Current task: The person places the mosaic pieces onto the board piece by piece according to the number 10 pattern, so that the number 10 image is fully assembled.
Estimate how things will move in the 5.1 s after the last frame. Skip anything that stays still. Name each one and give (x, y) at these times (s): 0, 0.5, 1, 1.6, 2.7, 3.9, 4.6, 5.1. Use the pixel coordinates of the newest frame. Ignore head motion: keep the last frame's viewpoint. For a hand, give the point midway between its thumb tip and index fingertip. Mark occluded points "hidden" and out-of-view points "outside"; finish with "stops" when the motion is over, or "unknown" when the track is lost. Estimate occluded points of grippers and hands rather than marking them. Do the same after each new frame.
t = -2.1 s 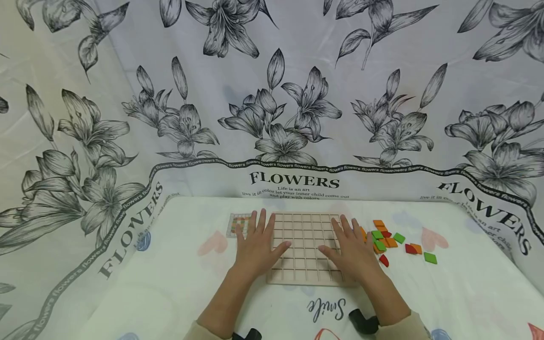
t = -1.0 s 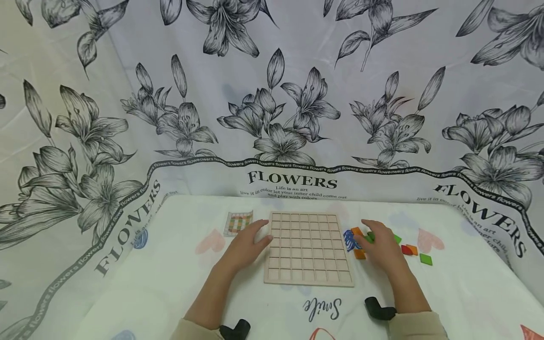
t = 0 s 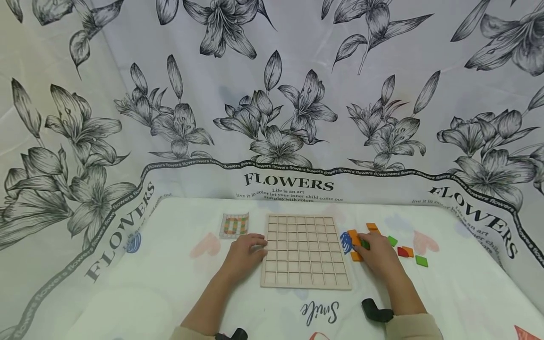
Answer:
orange square tile: (357, 242) (357, 243) (333, 231) (314, 228) stops
red quarter-circle tile: (379, 237) (379, 237) (379, 237) (379, 237) (379, 237) (372, 235) (372, 234) (351, 230)
right hand: (351, 243) (350, 245) (329, 230) (309, 227) (319, 226) (364, 238) (361, 239) (348, 226)

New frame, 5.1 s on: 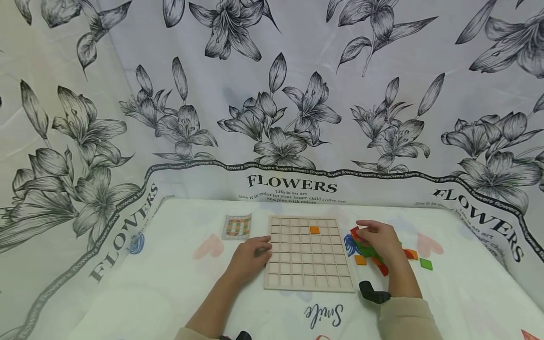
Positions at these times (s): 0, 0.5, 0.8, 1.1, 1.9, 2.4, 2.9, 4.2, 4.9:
red quarter-circle tile: (355, 232) (336, 231) (325, 229) stops
green square tile: (361, 245) (361, 245) (361, 245) (361, 245) (361, 245) (361, 245) (358, 244) (326, 239) (326, 238)
right hand: (352, 228) (331, 228) (321, 229) (320, 230) (323, 227) (355, 235) (355, 245) (324, 237) (341, 227)

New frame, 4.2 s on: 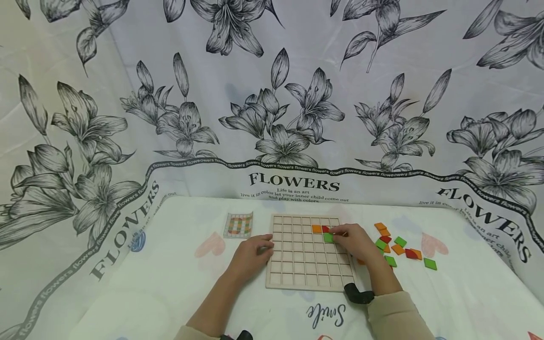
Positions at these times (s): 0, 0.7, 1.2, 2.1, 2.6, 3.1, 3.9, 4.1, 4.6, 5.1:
orange square tile: hidden hidden (358, 234) (353, 237) (335, 244) (329, 247) stops
right hand: (326, 236) (343, 226) (355, 231) (347, 236) (330, 240) (325, 245) (337, 239) (351, 238) (364, 252) (362, 250)

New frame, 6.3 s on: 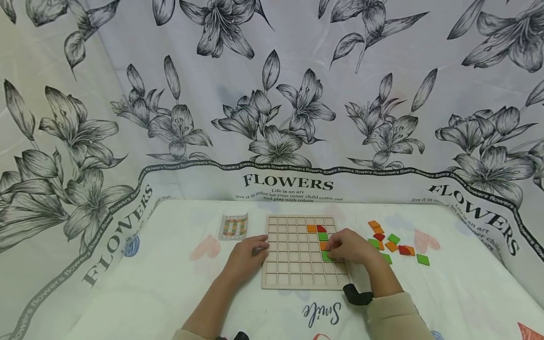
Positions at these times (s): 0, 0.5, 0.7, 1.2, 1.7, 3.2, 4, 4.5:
red quarter-circle tile: (381, 267) (381, 267) (381, 267) (381, 267) (381, 267) (381, 267) (381, 266) (366, 253)
right hand: (322, 256) (332, 245) (353, 233) (373, 231) (356, 242) (365, 252) (373, 267) (356, 265)

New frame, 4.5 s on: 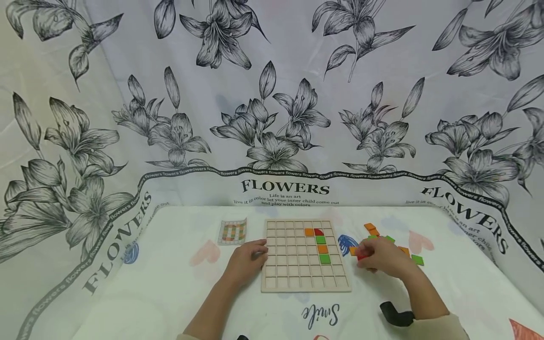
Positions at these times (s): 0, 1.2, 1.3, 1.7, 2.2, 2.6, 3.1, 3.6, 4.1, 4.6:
red quarter-circle tile: (362, 254) (325, 269) stops
orange square tile: (354, 250) (354, 250) (354, 250) (354, 250) (354, 250) (355, 250) (355, 256) (322, 262) (316, 269) (315, 269)
right hand: (353, 266) (318, 267) (319, 268) (319, 270) (360, 243) (353, 250) (351, 261) (319, 261) (312, 267) (310, 268)

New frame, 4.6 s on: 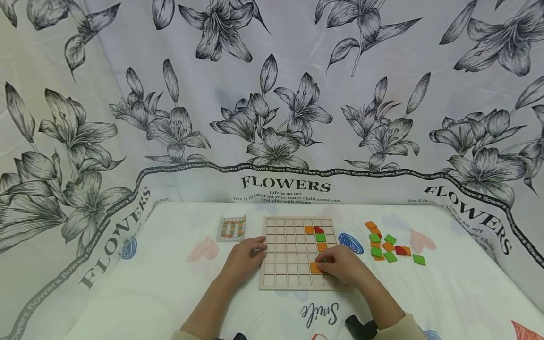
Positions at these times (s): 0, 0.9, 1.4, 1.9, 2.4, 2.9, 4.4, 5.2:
red quarter-circle tile: hidden hidden hidden (378, 242) (369, 240) (314, 257) (305, 267) (305, 267)
green square tile: (375, 238) (375, 238) (368, 245) (362, 239) (362, 239) (362, 239) hidden (360, 243)
right hand: (310, 267) (372, 238) (363, 247) (365, 247) (354, 241) (307, 256) (331, 240) (351, 244)

